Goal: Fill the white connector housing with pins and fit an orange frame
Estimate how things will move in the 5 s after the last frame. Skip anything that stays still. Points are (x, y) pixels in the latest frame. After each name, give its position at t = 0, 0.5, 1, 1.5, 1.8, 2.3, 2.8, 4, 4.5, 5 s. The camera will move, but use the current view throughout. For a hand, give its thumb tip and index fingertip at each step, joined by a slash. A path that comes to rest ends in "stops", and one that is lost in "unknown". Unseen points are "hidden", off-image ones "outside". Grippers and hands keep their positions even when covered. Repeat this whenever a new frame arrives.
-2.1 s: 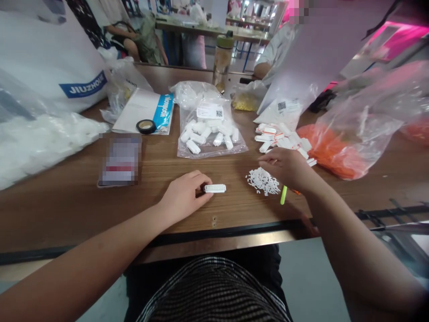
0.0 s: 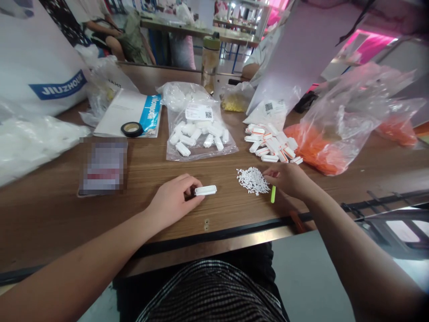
right hand: (267, 178)/(265, 179) (268, 175)/(266, 177) (267, 173)/(264, 174) (269, 173)/(268, 173) (258, 171)/(260, 174) (204, 188)/(204, 192) (202, 190)/(202, 194) (270, 177)/(266, 177) (273, 170)/(274, 174) (274, 170)/(273, 172)

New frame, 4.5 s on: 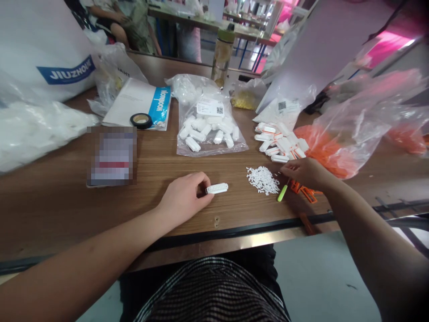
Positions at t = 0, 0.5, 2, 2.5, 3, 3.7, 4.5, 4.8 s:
right hand: (284, 170)/(284, 175) (284, 170)/(283, 173) (214, 189)/(212, 192) (214, 195)/(210, 196) unknown

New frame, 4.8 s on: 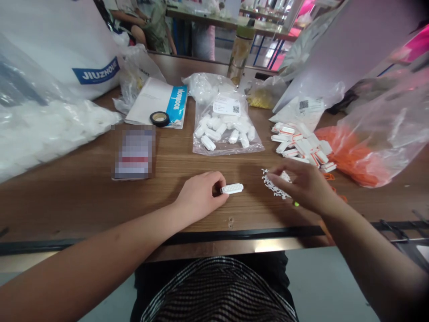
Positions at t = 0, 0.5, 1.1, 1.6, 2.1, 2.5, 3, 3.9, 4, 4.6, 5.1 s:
right hand: (270, 177)/(271, 179) (232, 187)/(234, 190) (234, 192)/(230, 192) (272, 179)/(268, 180) (298, 185)/(299, 189) (297, 186)/(299, 189) (240, 191)/(240, 194) (235, 189)/(231, 193) (235, 189)/(232, 191) (232, 187)/(231, 191) (232, 190)/(231, 195)

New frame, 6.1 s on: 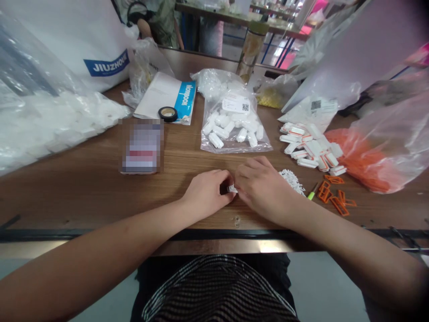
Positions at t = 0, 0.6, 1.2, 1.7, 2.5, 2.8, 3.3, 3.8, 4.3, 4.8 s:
right hand: (238, 187)/(241, 192) (241, 189)/(235, 191) (254, 188)/(246, 186) (303, 185)/(304, 188) (308, 185)/(299, 183) (305, 183)/(303, 184) (300, 181)/(302, 183) (242, 185)/(242, 188) (240, 185)/(240, 188) (243, 190)/(238, 189)

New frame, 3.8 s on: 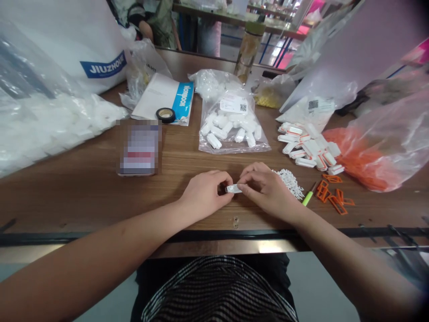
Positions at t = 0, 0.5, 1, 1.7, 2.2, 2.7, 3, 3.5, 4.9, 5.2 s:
right hand: (240, 185)/(240, 189) (238, 185)/(238, 189) (241, 190)/(236, 190) (300, 180)/(299, 181) (308, 188)/(302, 188) (308, 187)/(306, 189) (308, 188)/(308, 190) (245, 189)/(245, 192) (295, 175)/(292, 175) (298, 179)/(297, 181)

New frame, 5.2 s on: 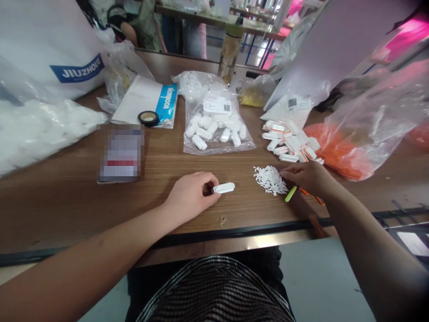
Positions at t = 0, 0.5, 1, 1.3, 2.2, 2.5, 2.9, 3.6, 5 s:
right hand: (282, 174)/(281, 177) (279, 174)/(280, 176) (281, 172)/(281, 172) (280, 171)/(281, 173) (224, 185)/(226, 188) (229, 186)/(223, 187) (229, 194)/(222, 193) (284, 176)/(282, 177) (291, 175)/(282, 174)

